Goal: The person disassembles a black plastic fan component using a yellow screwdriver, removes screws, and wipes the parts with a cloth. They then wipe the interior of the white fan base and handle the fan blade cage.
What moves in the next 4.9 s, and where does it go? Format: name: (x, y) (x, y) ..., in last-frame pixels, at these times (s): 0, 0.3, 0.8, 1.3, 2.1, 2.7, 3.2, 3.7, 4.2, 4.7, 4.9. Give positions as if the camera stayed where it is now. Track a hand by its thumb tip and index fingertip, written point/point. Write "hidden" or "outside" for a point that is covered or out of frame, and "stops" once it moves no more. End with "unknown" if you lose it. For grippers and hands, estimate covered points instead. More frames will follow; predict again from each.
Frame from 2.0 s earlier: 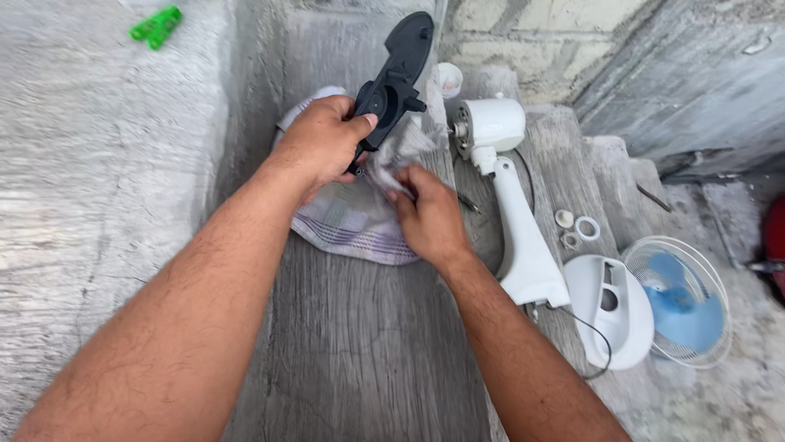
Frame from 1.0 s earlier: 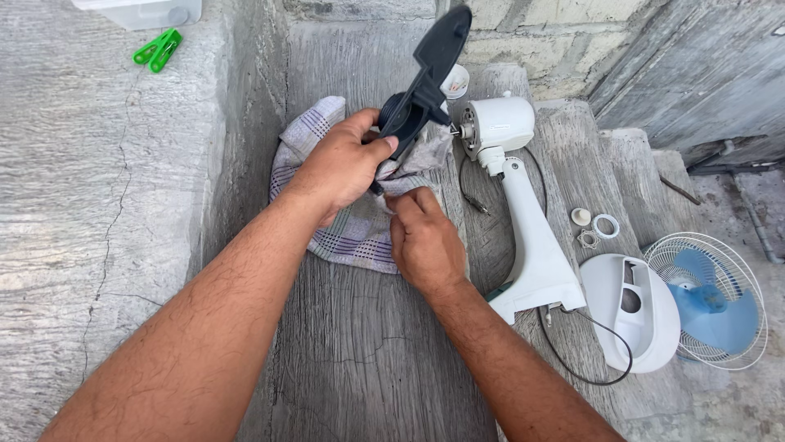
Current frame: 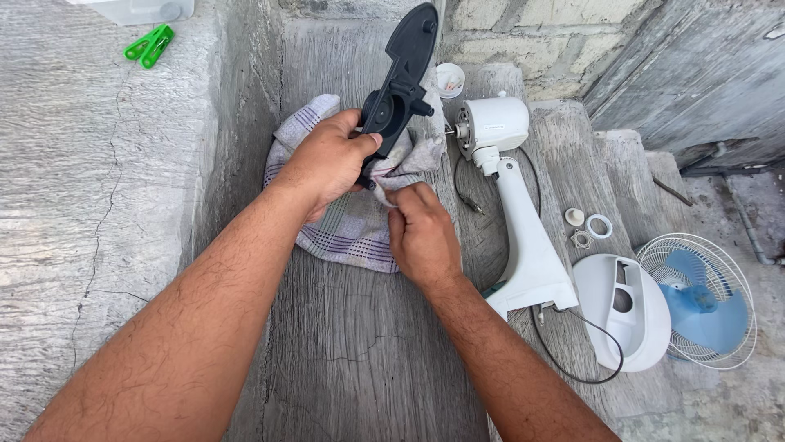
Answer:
black plastic fan cover plate: (397, 93) (392, 93) (381, 90) (395, 127) (395, 135) (390, 138) (376, 137) (389, 117) stops
purple checked cloth: (351, 215) (351, 218) (351, 222) (359, 227) (352, 230) (330, 159) (363, 219) (366, 225) (371, 215) stops
yellow screwdriver: hidden hidden hidden hidden hidden hidden hidden hidden (459, 188) (455, 197) (480, 187)
left hand: (376, 138)/(379, 127) (371, 133)/(377, 128) (368, 135)/(377, 129) (380, 165)/(384, 161) (385, 177)/(376, 173) (372, 187)/(362, 174) (367, 173)/(349, 129) (404, 192)/(409, 182) (392, 152)/(395, 149) (393, 145)/(396, 147) (400, 154)/(402, 151)
right hand: (394, 210)/(390, 196) (393, 215)/(389, 202) (404, 207)/(408, 202) (419, 191)/(424, 194) (409, 186)/(411, 180) (411, 202)/(399, 186) (421, 212)/(422, 208) (420, 216)/(420, 212) (454, 199)/(461, 181) (455, 198)/(458, 170) (444, 184)/(447, 172)

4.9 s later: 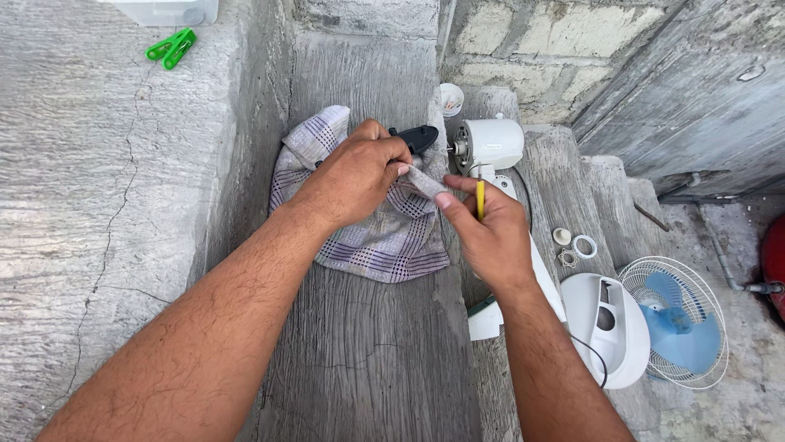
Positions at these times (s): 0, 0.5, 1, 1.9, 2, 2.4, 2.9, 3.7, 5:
black plastic fan cover plate: (411, 139) (411, 139) (411, 139) (411, 139) (411, 139) (411, 139) (411, 139) (411, 139) (425, 162)
purple checked cloth: (380, 227) (372, 237) (371, 239) (368, 245) (369, 244) (321, 216) (318, 208) (337, 211) (369, 242)
yellow screwdriver: (481, 203) (469, 188) (436, 199) (446, 255) (449, 260) (494, 273) (433, 255) (448, 253) hidden
left hand: (405, 168)/(407, 165) (429, 188)/(424, 180) (417, 182)/(425, 175) (424, 187)/(428, 183) (423, 188)/(423, 186) (426, 187)/(419, 197) (428, 178)/(425, 182) (434, 206)/(446, 189) (388, 197)/(370, 171)
right hand: (446, 199)/(449, 187) (455, 194)/(454, 178) (437, 207)/(443, 177) (432, 198)/(420, 199) (429, 200)/(424, 204) (437, 199)/(445, 199) (435, 200)/(430, 192) (452, 188)/(437, 188) (416, 194)/(423, 202)

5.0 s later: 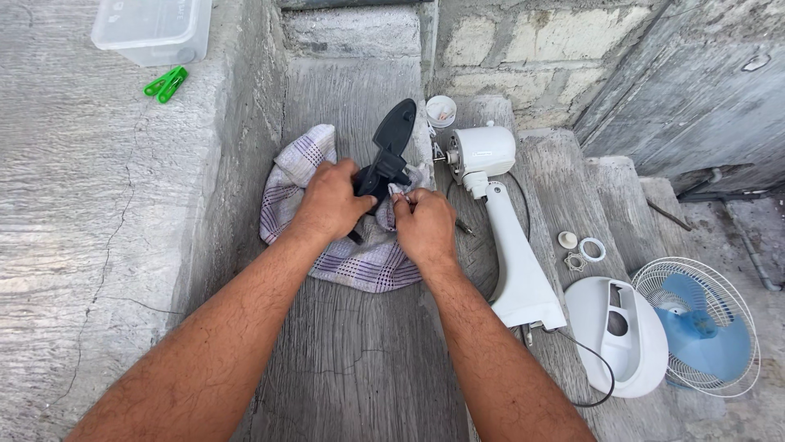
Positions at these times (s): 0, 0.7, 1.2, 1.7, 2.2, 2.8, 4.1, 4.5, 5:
black plastic fan cover plate: (384, 162) (396, 181) (394, 184) (390, 188) (386, 190) (381, 191) (384, 189) (387, 186) (356, 118)
purple checked cloth: (356, 246) (307, 207) (304, 208) (336, 248) (340, 253) (342, 256) (336, 254) (339, 260) (345, 231)
left hand: (370, 202)/(352, 180) (385, 205)/(388, 191) (380, 202)/(384, 200) (374, 201)/(377, 203) (371, 201)/(374, 207) (368, 202)/(371, 208) (367, 203)/(370, 212) (373, 206)/(372, 212) (328, 137)/(338, 148)
right hand: (396, 197)/(404, 204) (395, 209)/(395, 203) (399, 229)/(399, 203) (401, 234)/(390, 219) (394, 225)/(390, 224) (389, 216)/(400, 214) (390, 227)/(390, 222) (394, 225)/(399, 215) (396, 240)/(397, 225)

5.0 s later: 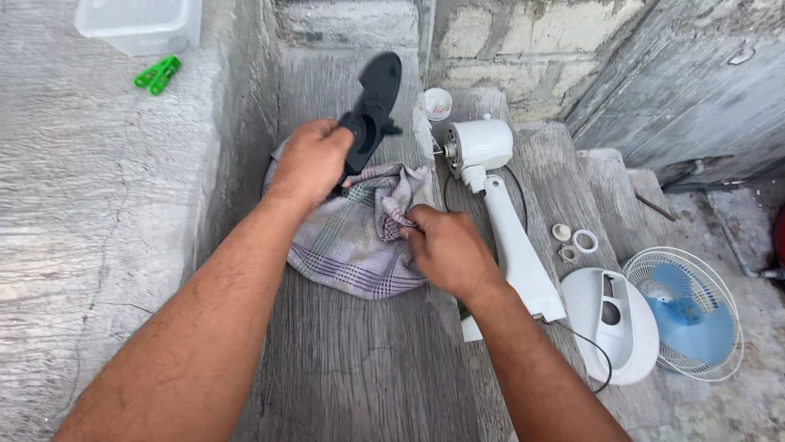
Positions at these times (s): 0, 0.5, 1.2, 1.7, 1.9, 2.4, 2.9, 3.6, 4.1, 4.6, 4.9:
black plastic fan cover plate: (369, 117) (336, 52) (398, 103) (468, 232) (462, 251) (447, 242) (148, 199) (148, 224) (148, 224) (148, 224) hidden
purple checked cloth: (356, 227) (363, 244) (363, 244) (363, 244) (363, 244) (363, 244) (363, 244) (412, 235) (674, 389) outside (505, 432)
yellow screwdriver: hidden (425, 123) (326, 247) (326, 247) (326, 247) (326, 247) (326, 247) (385, 222) (370, 218) (407, 284) (514, 403)
white fan stand with motor: (507, 227) (507, 227) (507, 227) (507, 227) (507, 227) (507, 227) (507, 227) (507, 227) (507, 227) (507, 227) (497, 247)
left hand: (346, 134)/(353, 145) (311, 59)/(354, 75) (384, 120)/(414, 153) (362, 146)/(382, 138) (376, 158)/(388, 151) (460, 291)/(436, 248) (156, 274)/outside (398, 224)/(396, 233) (371, 218)/(356, 215) (399, 245)/(368, 219) (492, 333)/(474, 289)
right hand: (409, 237)/(409, 223) (431, 149)/(429, 148) (396, 142)/(419, 97) (445, 268)/(467, 235) (444, 285)/(462, 246) (428, 303)/(456, 244) (391, 309)/(409, 268) (457, 306)/(456, 299) outside outside (540, 405)/(534, 398)

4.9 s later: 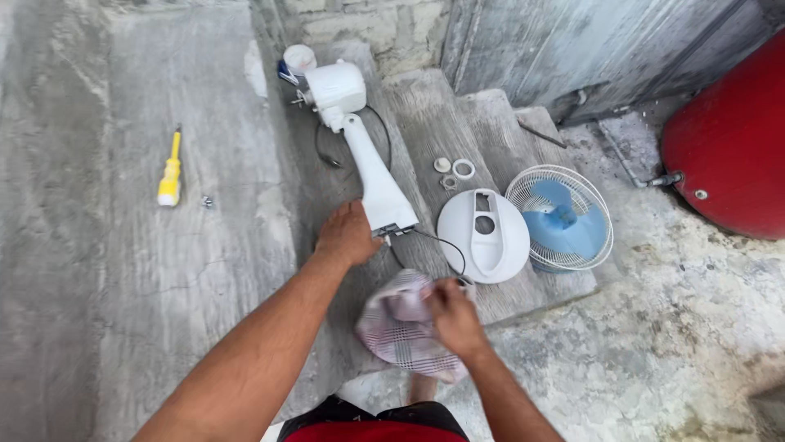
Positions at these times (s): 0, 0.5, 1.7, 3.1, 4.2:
purple checked cloth: (407, 325) (398, 337) (385, 299) (364, 300) (365, 307)
white fan stand with motor: (368, 162) (366, 169) (380, 141) stops
left hand: (380, 241)/(357, 207) (371, 240)/(357, 230) (349, 172)/(366, 179) (333, 158)/(365, 172) (331, 156)/(363, 171)
right hand: (430, 291)/(429, 290) (407, 330)/(417, 316) (397, 245)/(400, 237) (329, 260)/(326, 221) (328, 258)/(328, 205)

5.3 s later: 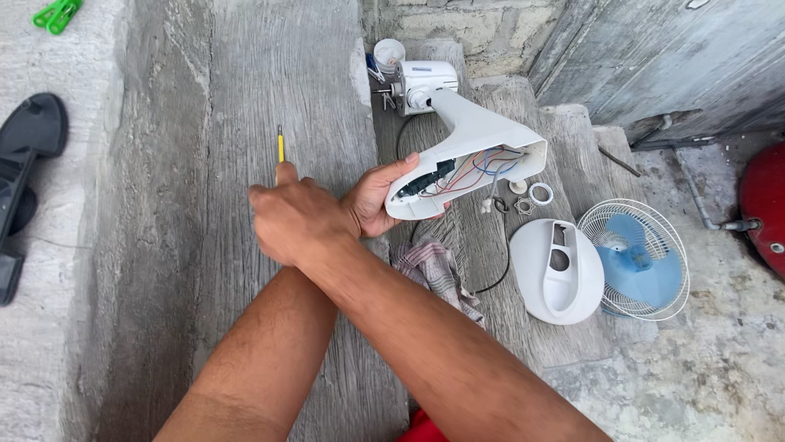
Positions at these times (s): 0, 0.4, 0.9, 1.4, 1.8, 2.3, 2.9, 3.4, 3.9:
yellow screwdriver: (281, 150) (241, 182) (445, 247) (411, 240) (406, 241) (397, 240) (404, 247) (411, 242) (418, 238)
left hand: (410, 157)/(443, 168) (406, 155)/(441, 166) (399, 143)/(435, 160) stops
right hand: (279, 228)/(274, 211) (263, 208)/(260, 195) (464, 267)/(460, 247) (419, 263)/(425, 239) (411, 265)/(414, 239) (398, 265)/(399, 249) (409, 274)/(410, 255) (420, 272)/(425, 242) (430, 268)/(435, 243)

